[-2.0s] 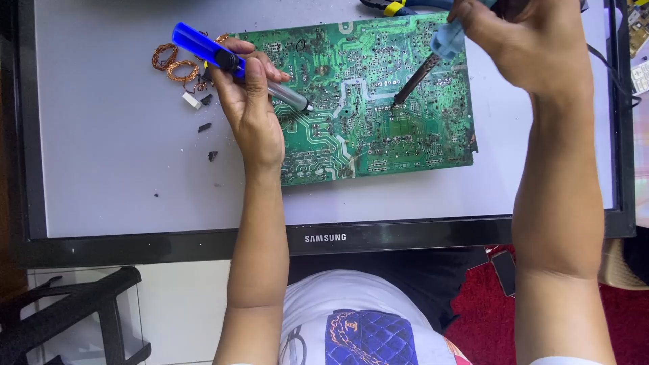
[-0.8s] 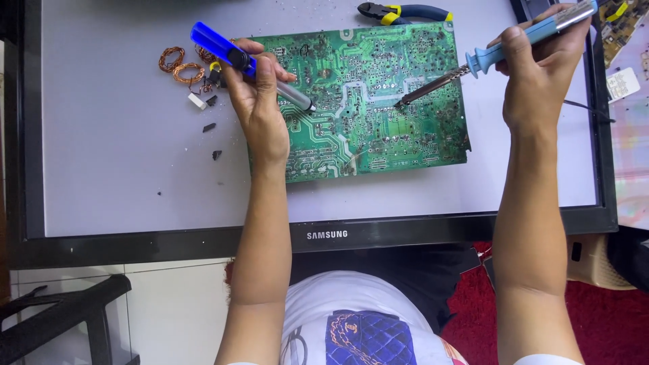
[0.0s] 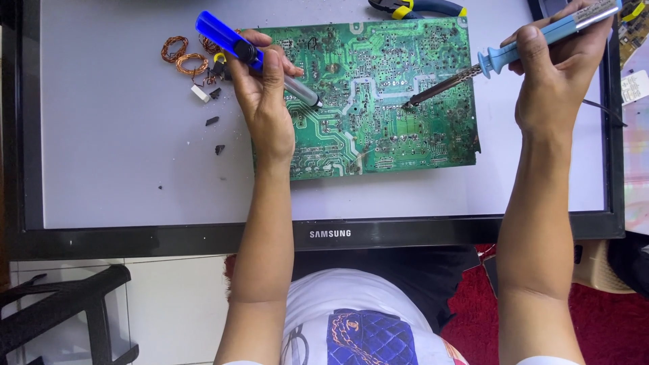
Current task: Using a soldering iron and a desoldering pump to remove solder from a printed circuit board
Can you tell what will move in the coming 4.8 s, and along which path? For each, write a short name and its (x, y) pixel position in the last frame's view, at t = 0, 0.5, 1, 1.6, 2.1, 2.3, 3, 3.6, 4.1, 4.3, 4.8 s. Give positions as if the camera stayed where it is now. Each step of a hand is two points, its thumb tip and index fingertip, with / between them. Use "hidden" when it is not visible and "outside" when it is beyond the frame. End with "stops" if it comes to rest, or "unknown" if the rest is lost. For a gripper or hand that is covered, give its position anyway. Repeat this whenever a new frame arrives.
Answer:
blue and gray desoldering pump: (259, 60) (257, 61) (258, 60) (261, 61) (263, 61) (263, 61) (263, 62) (262, 63) (263, 63) (262, 60) (369, 37)
light blue soldering iron: (501, 57) (491, 65) (467, 91) (468, 72) (478, 36) (448, 34) (414, 52) (394, 83) (416, 80) (442, 71) (486, 54)
left hand: (268, 55)/(268, 42) (268, 54)/(268, 43) (270, 56)/(269, 45) (275, 58)/(274, 47) (280, 57)/(276, 46) (281, 58)/(276, 46) (278, 57)/(275, 46) (278, 58)/(275, 47) (281, 59)/(275, 48) (278, 56)/(277, 45) (389, 44)/(389, 18)
right hand: (527, 26)/(559, 23) (505, 45)/(563, 2) (463, 87)/(502, 66) (466, 58)/(502, 36) outside outside (405, 41)/(408, 26) (391, 99)/(396, 85) (406, 90)/(409, 75) (426, 74)/(437, 60) (501, 23)/(528, 18)

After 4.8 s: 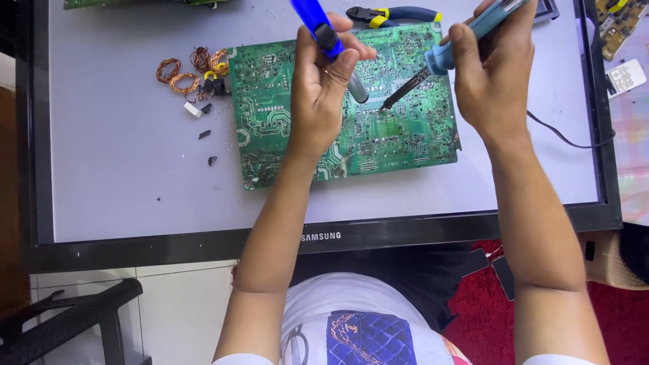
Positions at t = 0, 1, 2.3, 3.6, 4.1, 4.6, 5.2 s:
blue and gray desoldering pump: (331, 47) (369, 65) (292, 84) (292, 86) (292, 83) stops
light blue soldering iron: (448, 55) (514, 55) (462, 87) (466, 134) (474, 125) (482, 113) (482, 104)
left hand: (349, 52)/(348, 28) (388, 73)/(388, 57) (313, 85)/(305, 73) (313, 88)/(305, 75) (313, 88)/(305, 74) (313, 88)/(306, 75) (318, 88)/(312, 76)
right hand: (459, 25)/(482, 19) (544, 22)/(567, 29) (469, 77)/(498, 68) (480, 133)/(510, 135) (493, 123)/(521, 124) (499, 102)/(528, 105) (500, 100)/(521, 96)

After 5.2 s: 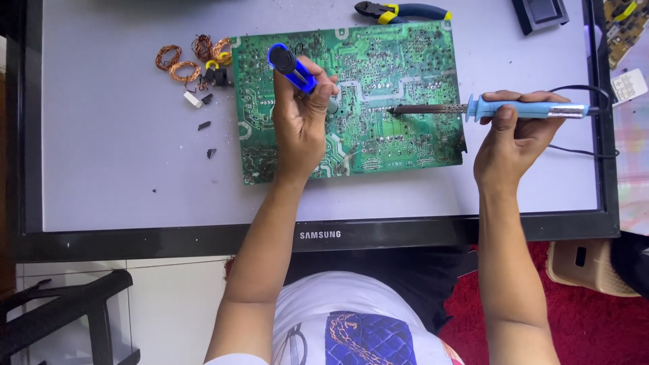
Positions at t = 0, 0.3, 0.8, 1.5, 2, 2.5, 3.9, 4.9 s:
light blue soldering iron: (489, 109) (481, 131) (495, 97) (420, 26) (418, 27) (446, 26) (444, 34) (430, 84)
right hand: (507, 107)/(529, 104) (502, 124)/(518, 136) (519, 90)/(538, 89) outside/(429, 4) (435, 18)/(434, 23) outside outside/(457, 1) (416, 82)/(431, 69)

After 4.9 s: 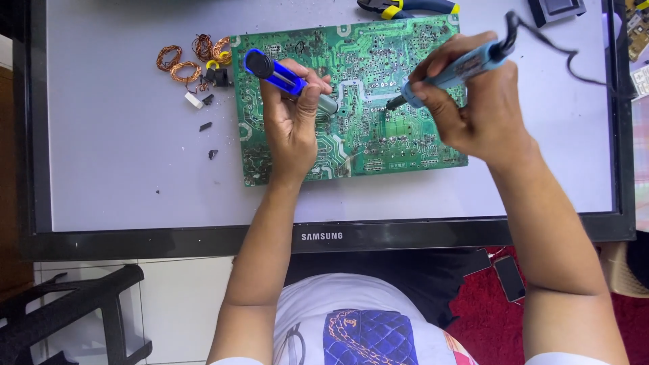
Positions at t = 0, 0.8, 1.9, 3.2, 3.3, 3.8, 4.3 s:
blue and gray desoldering pump: (291, 83) (290, 82) (289, 80) (327, 85) (329, 79) (326, 68) (325, 53)
light blue soldering iron: (434, 82) (453, 31) (466, 57) (471, 76) (470, 74) (471, 73) (476, 64)
left hand: (312, 86)/(305, 72) (313, 85)/(306, 72) (311, 84)/(305, 71) (328, 81)/(346, 105) (331, 78)/(351, 97) (327, 68)/(353, 71) (345, 55)/(335, 37)
right hand: (419, 80)/(435, 66) outside (499, 21)/(509, 12) (497, 47)/(513, 39) (496, 45)/(513, 38) (500, 44)/(513, 34) (514, 28)/(518, 21)

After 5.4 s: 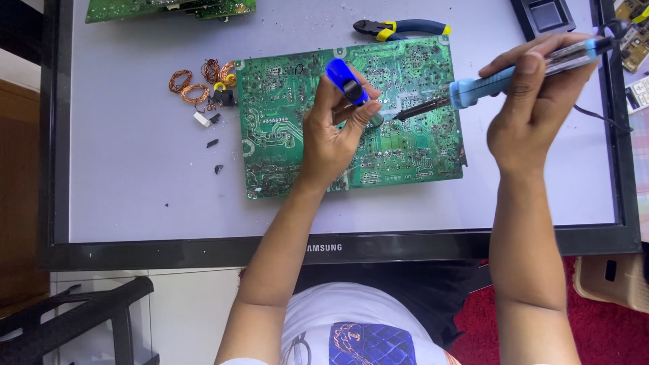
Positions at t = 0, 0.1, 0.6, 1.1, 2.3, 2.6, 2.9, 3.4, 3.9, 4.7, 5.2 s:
blue and gray desoldering pump: (355, 93) (359, 92) (270, 80) (277, 108) (288, 93) (263, 84) (285, 77) (336, 77) (350, 82) (279, 85) (281, 113)
light blue soldering iron: (484, 88) (496, 82) (479, 89) (475, 102) (461, 116) (467, 104) (462, 108) (473, 90) (485, 98) (473, 94) (471, 100)
left hand: (376, 105)/(361, 79) (381, 107)/(368, 81) (296, 79)/(284, 67) (257, 113)/(301, 120) (288, 91)/(311, 94) (278, 82)/(269, 61) (301, 76)/(296, 57) (354, 77)/(350, 63) (368, 83)/(367, 71) (291, 83)/(296, 73) (251, 117)/(307, 129)
right hand: (536, 56)/(537, 50) (555, 49)/(555, 46) (537, 52)/(534, 51) (527, 70)/(531, 78) (495, 87)/(514, 99) (505, 72)/(522, 77) (499, 76)/(516, 84) (520, 49)/(530, 47) (541, 58)/(546, 67) (526, 57)/(532, 63) (522, 66)/(528, 76)

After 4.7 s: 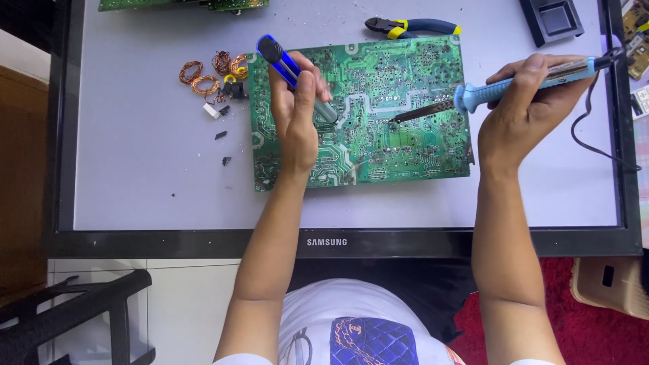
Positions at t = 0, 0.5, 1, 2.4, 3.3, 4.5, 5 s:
blue and gray desoldering pump: (296, 79) (298, 106) (306, 98) (301, 90) (298, 90) (294, 91) (289, 88)
light blue soldering iron: (485, 94) (483, 101) (468, 110) (488, 79) (479, 79) (489, 102) (488, 93)
left hand: (308, 77)/(313, 68) (270, 108)/(321, 123) (297, 90)/(327, 115) (303, 86)/(323, 90) (298, 84)/(321, 89) (293, 85)/(316, 88) (290, 83)/(313, 86)
right hand: (539, 60)/(544, 66) (535, 69)/(540, 78) (511, 79)/(527, 88) (539, 37)/(538, 40) (533, 33)/(533, 44) (549, 71)/(562, 62) (551, 57)/(577, 41)

